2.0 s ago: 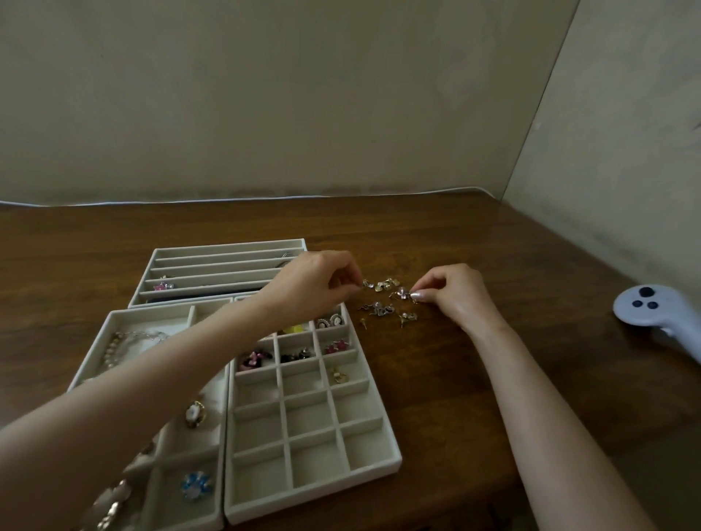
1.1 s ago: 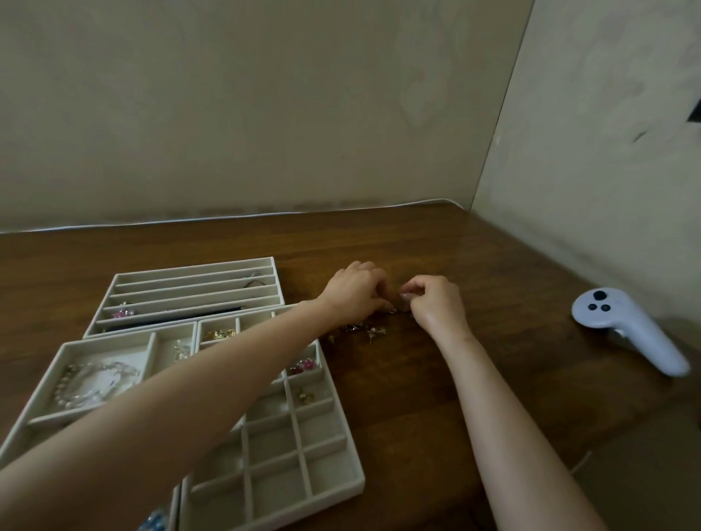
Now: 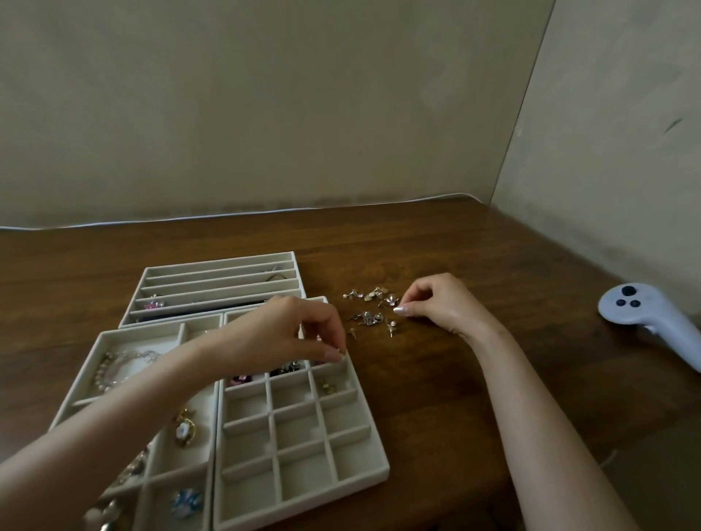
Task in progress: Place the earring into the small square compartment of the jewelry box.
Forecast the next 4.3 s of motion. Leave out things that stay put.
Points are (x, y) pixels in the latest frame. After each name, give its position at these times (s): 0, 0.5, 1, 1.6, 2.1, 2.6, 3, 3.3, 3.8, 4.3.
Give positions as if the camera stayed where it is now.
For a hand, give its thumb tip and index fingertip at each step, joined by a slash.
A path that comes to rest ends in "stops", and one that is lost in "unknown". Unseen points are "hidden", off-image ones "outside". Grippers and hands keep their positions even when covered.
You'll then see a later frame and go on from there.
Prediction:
pale gold earring: (343, 353) (335, 365) (336, 383) stops
tiny stud earring: hidden (397, 301) (389, 288) (374, 287) (284, 389) (285, 404) stops
left hand: (346, 356)/(347, 351) (334, 362)/(345, 358) (337, 340)/(343, 339) (333, 323)/(334, 318) (286, 286)/(290, 282) (287, 288)/(290, 287) (293, 296)/(297, 295) (295, 298)/(300, 299) (300, 305)/(308, 306) (303, 310)/(310, 309)
right hand: (395, 309)/(397, 308) (395, 302)/(396, 301) (394, 293)/(389, 289) (381, 291)/(375, 288) (291, 382)/(285, 377) (285, 376)/(282, 370) (373, 262)/(371, 262) (394, 280)/(387, 277) (393, 302)/(391, 300) (393, 296)/(383, 286)

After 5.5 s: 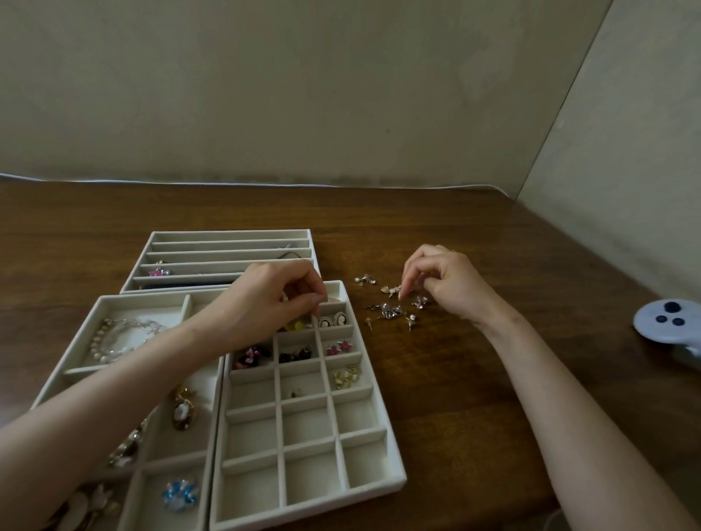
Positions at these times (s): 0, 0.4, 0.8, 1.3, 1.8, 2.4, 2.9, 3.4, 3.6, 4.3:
right hand: (419, 282)/(402, 296) (417, 278)/(397, 283) (414, 276)/(392, 284) (393, 273)/(368, 265) (404, 266)/(385, 272) (415, 279)/(407, 277) (422, 282)/(415, 271) (434, 309)/(415, 294) (434, 300)/(421, 291) (384, 300)/(386, 297)

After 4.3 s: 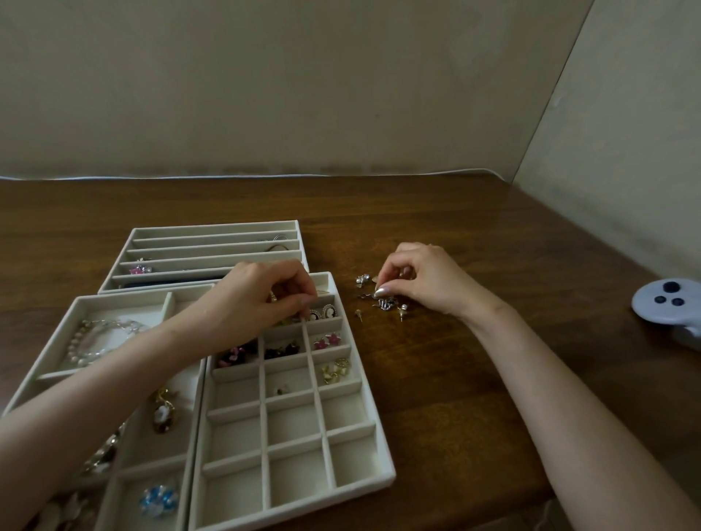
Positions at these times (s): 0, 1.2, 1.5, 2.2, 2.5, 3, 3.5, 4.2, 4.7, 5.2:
silver snake earring: (386, 303) (386, 303) (386, 303) (386, 303) (392, 296) (395, 296) (390, 280) (376, 284) stops
silver cluster earring: (361, 280) (367, 280) (369, 259) hidden hidden hidden hidden (359, 271) stops
left hand: (313, 299)/(320, 299) (367, 278)/(367, 273) (366, 258)/(369, 259) (369, 267)/(370, 259) (386, 307)/(382, 292) (394, 294)/(387, 278) (380, 278)/(382, 277) (361, 264)/(364, 262) (347, 255)/(350, 256) (320, 286)/(324, 288)
right hand: (374, 291)/(376, 288) (393, 254)/(392, 253) (392, 260)/(387, 258) (391, 289)/(383, 283) (393, 285)/(388, 283) (401, 277)/(388, 278) (399, 268)/(387, 270) (390, 314)/(387, 300) (409, 300)/(393, 293) (390, 306)/(386, 302)

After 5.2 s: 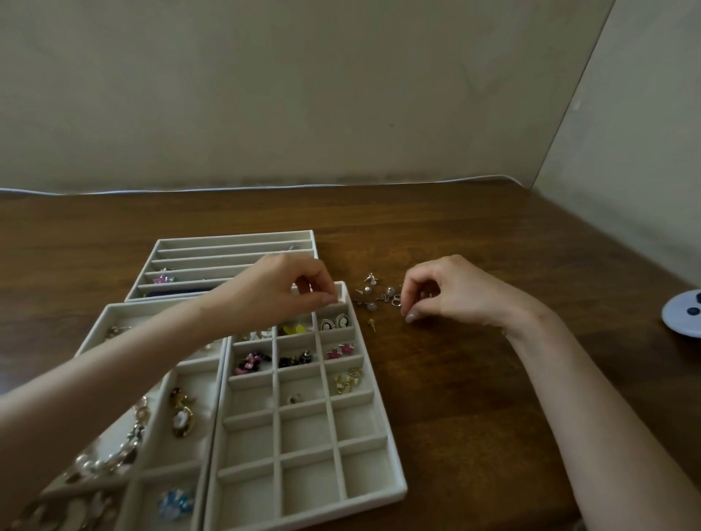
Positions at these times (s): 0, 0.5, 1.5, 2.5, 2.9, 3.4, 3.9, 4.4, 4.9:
gold cluster earring: (406, 316) (306, 390) stops
silver snake earring: (367, 305) (368, 306) (370, 306) (361, 290) (361, 288) (301, 343) (298, 362) (248, 399) (247, 404)
silver snake earring: (389, 294) hidden hidden hidden hidden hidden (382, 293) (367, 294) (258, 394)
left hand: (333, 296)/(338, 297) (300, 292)/(307, 292) (302, 306)/(308, 304) (345, 302)/(344, 279) (367, 297)/(360, 272) (303, 339)/(310, 332) (293, 359)/(298, 353) (270, 392)/(270, 380) (256, 301)/(256, 299)
right hand: (404, 316)/(399, 312) (321, 327)/(308, 306) (368, 307)/(371, 303) (364, 288)/(369, 287) (362, 283)/(358, 285) (384, 288)/(383, 282) (380, 290)/(382, 286) (369, 292)/(367, 286) (247, 382)/(240, 367)

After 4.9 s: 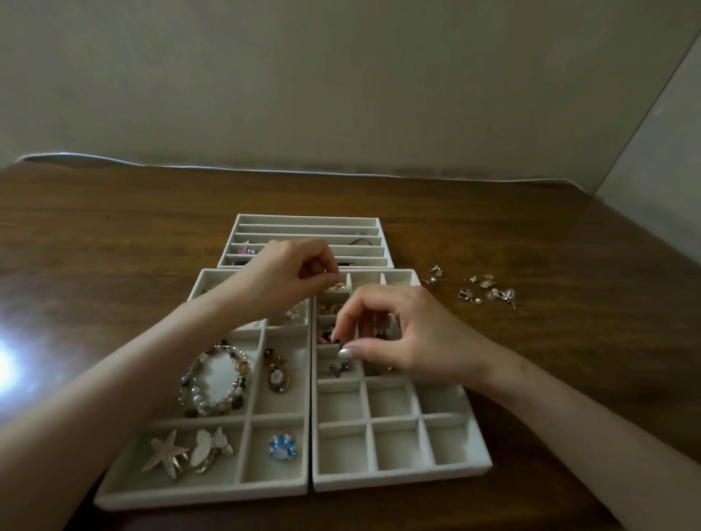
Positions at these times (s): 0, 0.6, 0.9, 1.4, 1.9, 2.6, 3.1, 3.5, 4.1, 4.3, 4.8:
pearl stud earring: (433, 280) (433, 280) (433, 280) (433, 280) hidden hidden (440, 261) (449, 330) (435, 402) stops
pearl stud earring: (478, 301) (478, 301) (478, 301) (478, 301) (478, 301) (478, 301) (478, 301) (469, 302) (468, 284) (444, 403) (444, 403)
left hand: (338, 279)/(340, 277) (349, 292)/(351, 290) (348, 292)/(352, 290) (349, 293)/(354, 291) (449, 280)/(439, 255) (444, 279)/(433, 270) (441, 257)/(438, 259) (452, 323)/(450, 322) (437, 345)/(434, 339) (396, 284)/(397, 282) (390, 298)/(392, 299)
right hand: (341, 350)/(337, 336) (466, 270)/(460, 262) (441, 319)/(433, 307) (455, 281)/(456, 277) (496, 261)/(494, 261) (493, 300)/(487, 282) (480, 296)/(477, 279) (465, 304)/(470, 294) (467, 286)/(469, 278) (448, 343)/(440, 327) (459, 271)/(456, 270)

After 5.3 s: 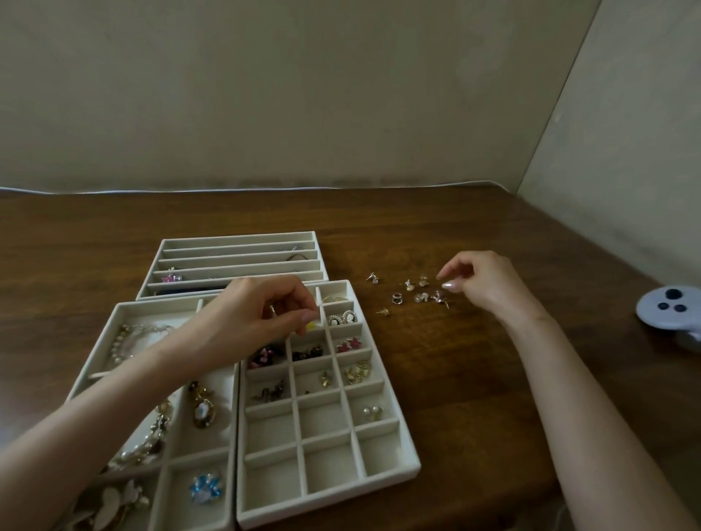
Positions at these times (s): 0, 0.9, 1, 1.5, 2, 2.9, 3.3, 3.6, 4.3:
gold stud earring: (438, 297) (390, 290) (352, 326) (331, 423) stops
gold stud earring: (383, 312) (383, 312) (383, 312) (383, 312) (383, 312) (383, 312) (383, 312) (383, 312) (319, 403)
right hand: (445, 284)/(437, 275) (391, 292)/(391, 284) (354, 329)/(349, 318) (332, 325)/(330, 323) (420, 260)/(414, 255) (382, 284)/(370, 274) (397, 278)/(383, 266) (393, 317)/(388, 306) (312, 404)/(306, 383)

